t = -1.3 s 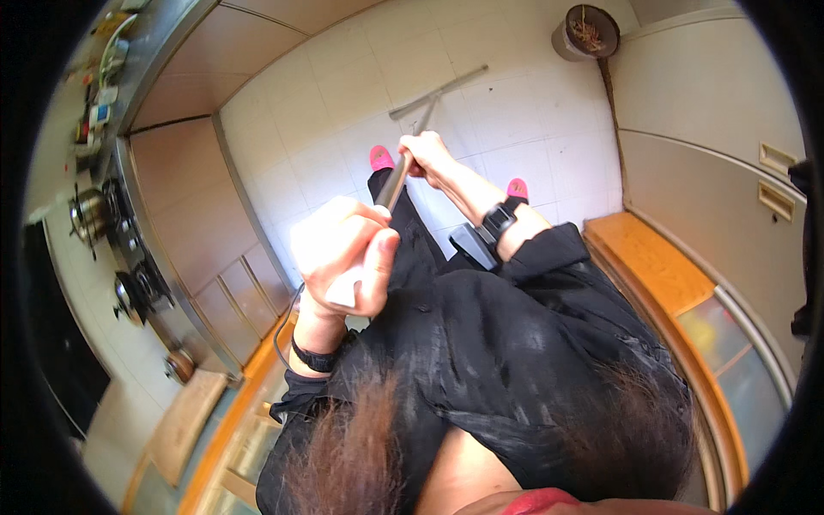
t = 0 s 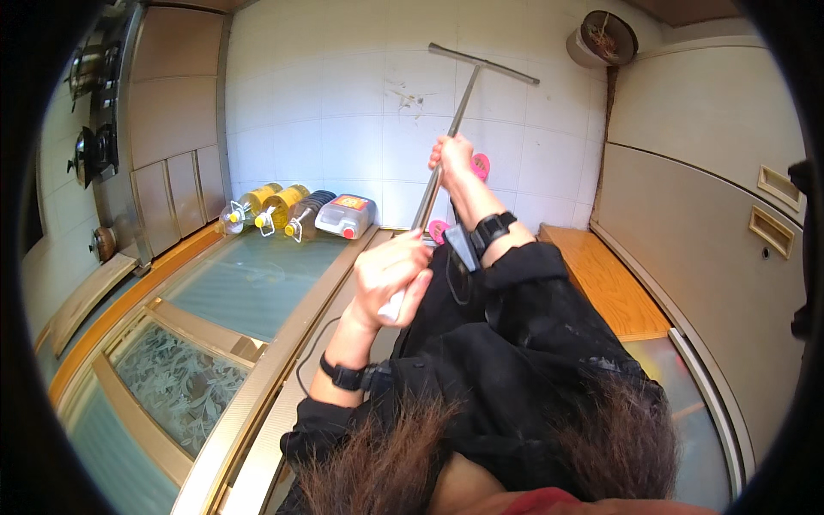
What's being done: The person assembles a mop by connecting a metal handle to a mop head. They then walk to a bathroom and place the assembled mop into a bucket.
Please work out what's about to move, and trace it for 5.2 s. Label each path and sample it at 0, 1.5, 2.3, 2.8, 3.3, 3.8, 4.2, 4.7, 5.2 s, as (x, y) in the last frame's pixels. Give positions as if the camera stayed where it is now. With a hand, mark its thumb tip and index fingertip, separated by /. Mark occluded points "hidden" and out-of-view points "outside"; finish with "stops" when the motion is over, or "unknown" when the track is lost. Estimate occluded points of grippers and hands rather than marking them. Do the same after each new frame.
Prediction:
floor squeegee mop with metal handle: (439, 170) (438, 159) (448, 150) (441, 173) (442, 163) (426, 158) (426, 122) (495, 157) (391, 114)
left hand: (427, 271)/(421, 273) (425, 263)/(410, 269) (441, 246)/(431, 252) (426, 278)/(414, 282) (424, 263)/(419, 268) (403, 287)/(394, 290) (397, 182)/(394, 190) (465, 209)/(450, 226) (334, 163)/(315, 189)
right hand: (439, 135)/(442, 137) (442, 127)/(446, 130) (453, 123)/(452, 126) (444, 137)/(445, 142) (445, 123)/(446, 129) (434, 125)/(432, 131) (433, 97)/(435, 112) (511, 136)/(501, 143) (415, 96)/(405, 106)

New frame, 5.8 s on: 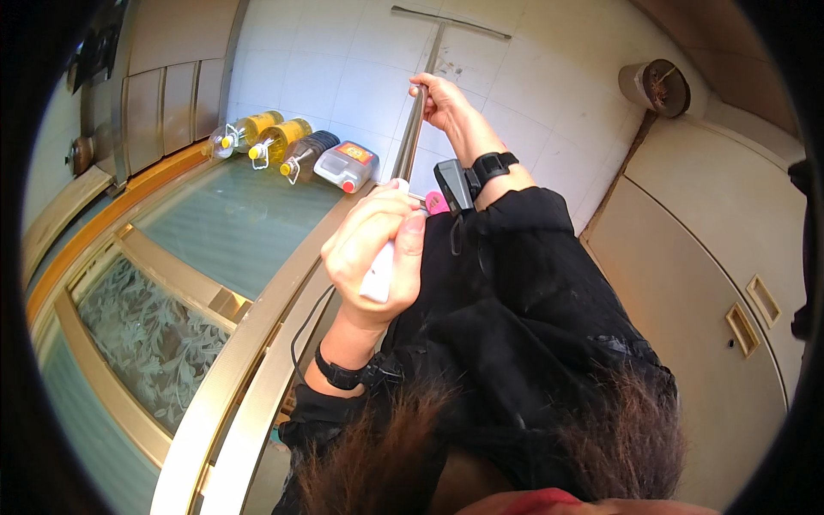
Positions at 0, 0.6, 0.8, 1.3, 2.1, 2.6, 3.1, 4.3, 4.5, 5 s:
floor squeegee mop with metal handle: (418, 109) (436, 218) (397, 224) (460, 236) (551, 227) (476, 283) (472, 275) (499, 278) (502, 277) (549, 249)
left hand: (408, 215)/(410, 228) (418, 392)/(403, 380) (380, 422)/(365, 390) (494, 382)/(466, 387) (541, 344)/(526, 348) (440, 403)/(418, 406) (439, 370)/(422, 366) (467, 373)/(455, 374) (467, 370)/(456, 371) (531, 327)/(525, 329)
right hand: (411, 79)/(416, 85) (439, 161)/(448, 173) (397, 156)/(404, 170) (441, 176)/(442, 180) (544, 167)/(540, 174) (490, 216)/(482, 218) (490, 218)/(486, 222) (514, 218)/(511, 225) (519, 218)/(514, 227) (564, 199)/(557, 200)

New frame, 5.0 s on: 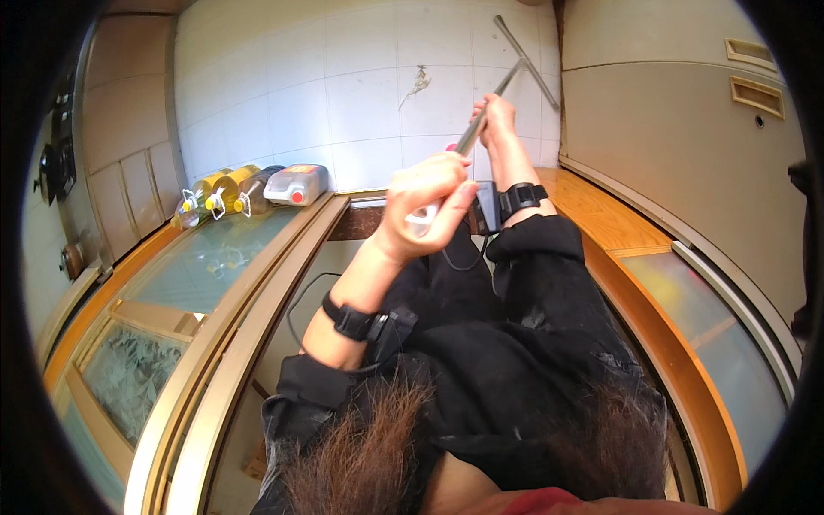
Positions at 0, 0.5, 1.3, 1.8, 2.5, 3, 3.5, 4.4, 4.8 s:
floor squeegee mop with metal handle: (475, 126) (491, 105) (388, 90) (398, 90) (322, 175) (380, 171) (389, 110) (363, 13) outside
left hand: (468, 189)/(460, 195) (494, 164)/(468, 179) (355, 150)/(334, 185) (394, 153)/(389, 163) (339, 284)/(311, 292) (391, 290)/(358, 301) (408, 201)/(397, 203) (379, 10)/outside unknown
right hand: (486, 92)/(480, 98) (501, 89)/(492, 96) (398, 82)/(390, 90) (399, 75)/(395, 87) (323, 150)/(326, 156) (376, 142)/(376, 151) (385, 89)/(382, 104) (397, 56)/(407, 39) (362, 21)/(370, 10)

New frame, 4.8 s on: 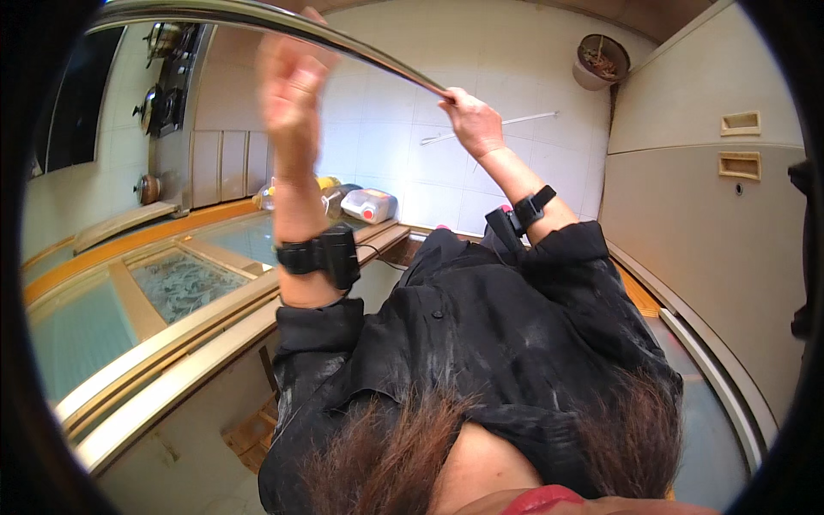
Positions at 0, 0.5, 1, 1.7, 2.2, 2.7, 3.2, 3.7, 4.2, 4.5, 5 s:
floor squeegee mop with metal handle: (409, 75) (380, 69) (352, 49) (369, 38) (369, 39) (382, 51) (382, 59) (371, 75) (341, 84) (330, 78) (306, 67)
left hand: (319, 78)/(300, 33) (436, 85)/(436, 86) (359, 46)/(365, 53) (402, 40)/(408, 26) (405, 37)/(407, 22) (420, 57)/(426, 43) (418, 63)/(425, 54) (399, 64)/(407, 54) (320, 41)/(331, 33) (295, 33)/(303, 23) (252, 42)/(258, 31)
right hand: (438, 104)/(445, 97) (464, 86)/(467, 71) (580, 98)/(569, 100) (475, 2)/outside outside (385, 9)/(382, 7) (380, 22)/(377, 14) (392, 17)/(384, 19) (510, 146)/(507, 141) (495, 149)/(495, 131) (497, 133)/(493, 130)

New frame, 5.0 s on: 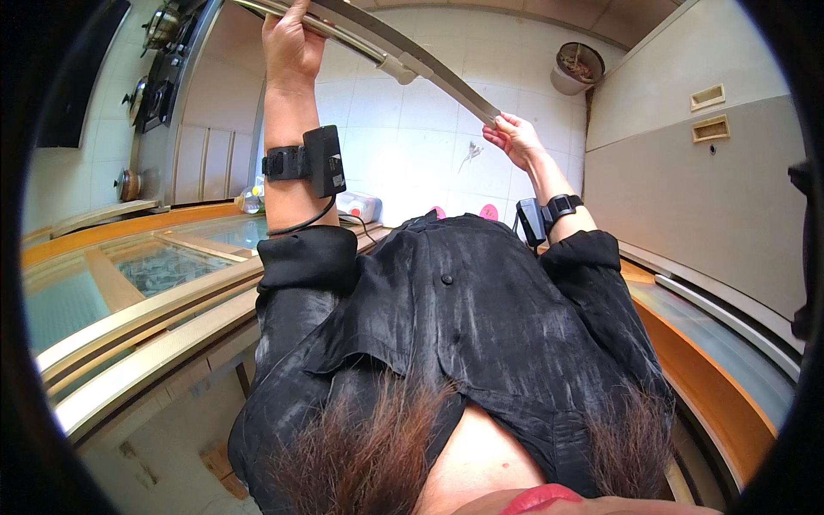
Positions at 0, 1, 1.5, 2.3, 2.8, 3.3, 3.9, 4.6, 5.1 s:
floor squeegee mop with metal handle: (335, 31) (322, 34) (336, 29) (391, 27) (408, 25) (394, 37) (358, 91) (364, 114) (379, 108)
left hand: outside outside outside outside (428, 29)/(428, 14) (431, 58)/(422, 43) (380, 88)/(373, 77) (372, 103)/(358, 97) (382, 93)/(368, 85)
right hand: (496, 115)/(490, 113) (498, 114)/(497, 110) (481, 113)/(478, 111) (445, 54)/(440, 51) (444, 29)/(441, 26) (409, 17)/(404, 15) (436, 52)/(422, 55) (472, 94)/(472, 96) (446, 105)/(446, 109)

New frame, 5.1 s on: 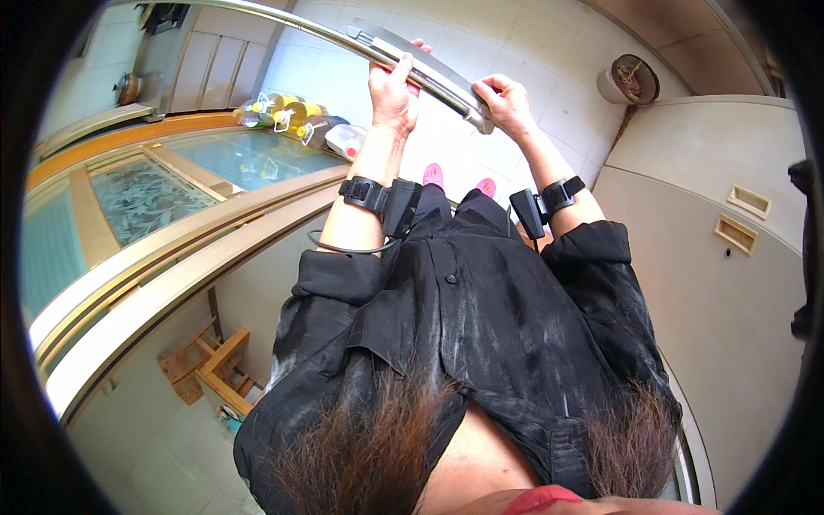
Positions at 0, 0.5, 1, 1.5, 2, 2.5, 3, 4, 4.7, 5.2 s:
floor squeegee mop with metal handle: (399, 68) (402, 68) (420, 61) (393, 69) (396, 69) (404, 69) (482, 86) (479, 330) (418, 387) (377, 435)
left hand: (406, 56)/(393, 40) (422, 63)/(409, 48) (446, 69)/(435, 59) (416, 67)/(402, 62) (419, 71)/(407, 69) (433, 80)/(422, 75) (462, 97)/(464, 84) (433, 206)/(438, 200) (486, 288)/(488, 286) (452, 362)/(453, 362)
right hand: (476, 84)/(475, 87) (505, 68)/(510, 78) (460, 42)/(466, 43) (533, 89)/(542, 98) (543, 107)/(544, 100) (564, 74)/(557, 80) (595, 75)/(583, 51) (493, 330)/(487, 318) (391, 435)/(390, 423) (348, 460)/(350, 455)

